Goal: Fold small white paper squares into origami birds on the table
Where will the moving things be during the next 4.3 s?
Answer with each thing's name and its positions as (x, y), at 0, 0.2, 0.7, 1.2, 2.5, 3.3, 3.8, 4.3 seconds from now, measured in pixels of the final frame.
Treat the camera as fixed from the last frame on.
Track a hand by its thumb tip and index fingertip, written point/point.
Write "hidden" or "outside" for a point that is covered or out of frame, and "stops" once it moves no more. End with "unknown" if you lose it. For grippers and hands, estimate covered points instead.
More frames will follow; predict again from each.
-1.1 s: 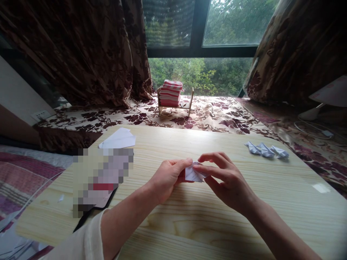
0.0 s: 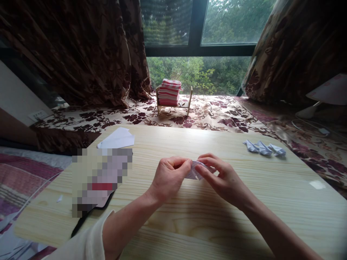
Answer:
folded white origami paper: (194, 171) (195, 172) (194, 163) (201, 160) (202, 162) (198, 159) (194, 160) (197, 164)
left hand: (195, 162)/(199, 170) (195, 163)/(199, 172) (185, 152)/(187, 157) (196, 156)/(198, 159) (193, 160)/(189, 168) (197, 160)/(196, 170) (200, 165)/(200, 166) (198, 163)/(193, 176)
right hand: (197, 166)/(194, 168) (198, 167)/(198, 177) (207, 160)/(210, 171) (203, 158)/(197, 157) (227, 142)/(223, 146) (200, 159)/(195, 161) (203, 167)/(199, 163) (199, 164)/(193, 162)

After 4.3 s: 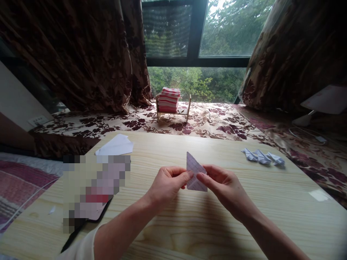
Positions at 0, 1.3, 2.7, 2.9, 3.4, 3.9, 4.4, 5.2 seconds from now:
folded white origami paper: (195, 175) (195, 186) (195, 187) (194, 187) (194, 187) (193, 184) (191, 172) (196, 178)
left hand: (196, 173)/(191, 187) (190, 177)/(188, 189) (191, 176)/(184, 190) (191, 175)/(183, 188) (195, 179)/(196, 185) (193, 177)/(197, 181) (190, 175)/(195, 170) (193, 182)/(197, 173)
right hand: (197, 174)/(191, 172) (197, 178)/(191, 178) (194, 176)/(190, 177) (195, 177)/(188, 177) (198, 179)/(188, 178) (198, 178)/(187, 175) (199, 173)/(195, 162) (197, 169)/(195, 175)

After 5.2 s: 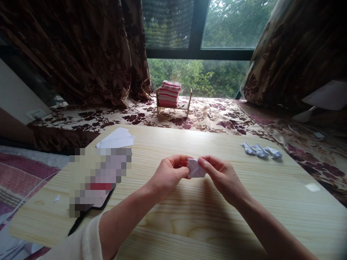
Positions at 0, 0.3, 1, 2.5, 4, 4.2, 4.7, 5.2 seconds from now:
folded white origami paper: (196, 168) (197, 170) (200, 171) (199, 169) (195, 171) (193, 170) (199, 168) (196, 161)
left hand: (193, 172)/(197, 163) (196, 166)/(198, 171) (195, 162)/(193, 173) (193, 169)/(194, 180) (194, 163)/(192, 169) (193, 163)/(190, 169) (196, 168)/(191, 178) (197, 166)/(192, 179)

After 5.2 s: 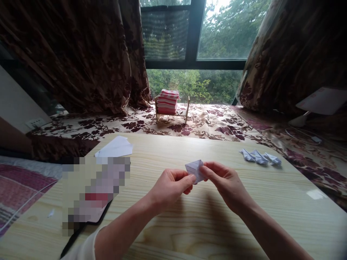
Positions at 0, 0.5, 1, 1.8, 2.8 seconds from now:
folded white origami paper: (195, 171) (197, 176) stops
right hand: (201, 168)/(197, 169) (196, 171)/(195, 179) (198, 170)/(197, 179) (195, 173)/(193, 174) (200, 167)/(199, 176)

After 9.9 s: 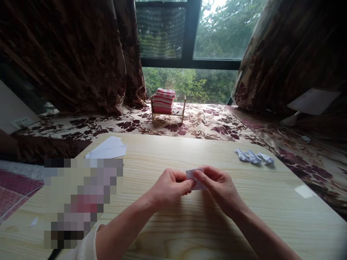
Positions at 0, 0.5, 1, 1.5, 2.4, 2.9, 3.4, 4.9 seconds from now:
folded white origami paper: (195, 179) (195, 172) (194, 179) (192, 174) (192, 173) (187, 174) (190, 176) (191, 180)
left hand: (198, 183)/(193, 194) (198, 176)/(192, 189) (192, 171)/(192, 178) (190, 168)/(191, 177) (195, 174)/(195, 180) (189, 165)/(189, 172) (190, 167)/(190, 173) (189, 165)/(188, 175)
right hand: (195, 171)/(195, 177) (205, 161)/(198, 168) (197, 172)/(192, 171) (197, 169)/(194, 174) (196, 170)/(192, 174) (191, 175)/(196, 188) (196, 174)/(193, 178) (197, 171)/(198, 180)

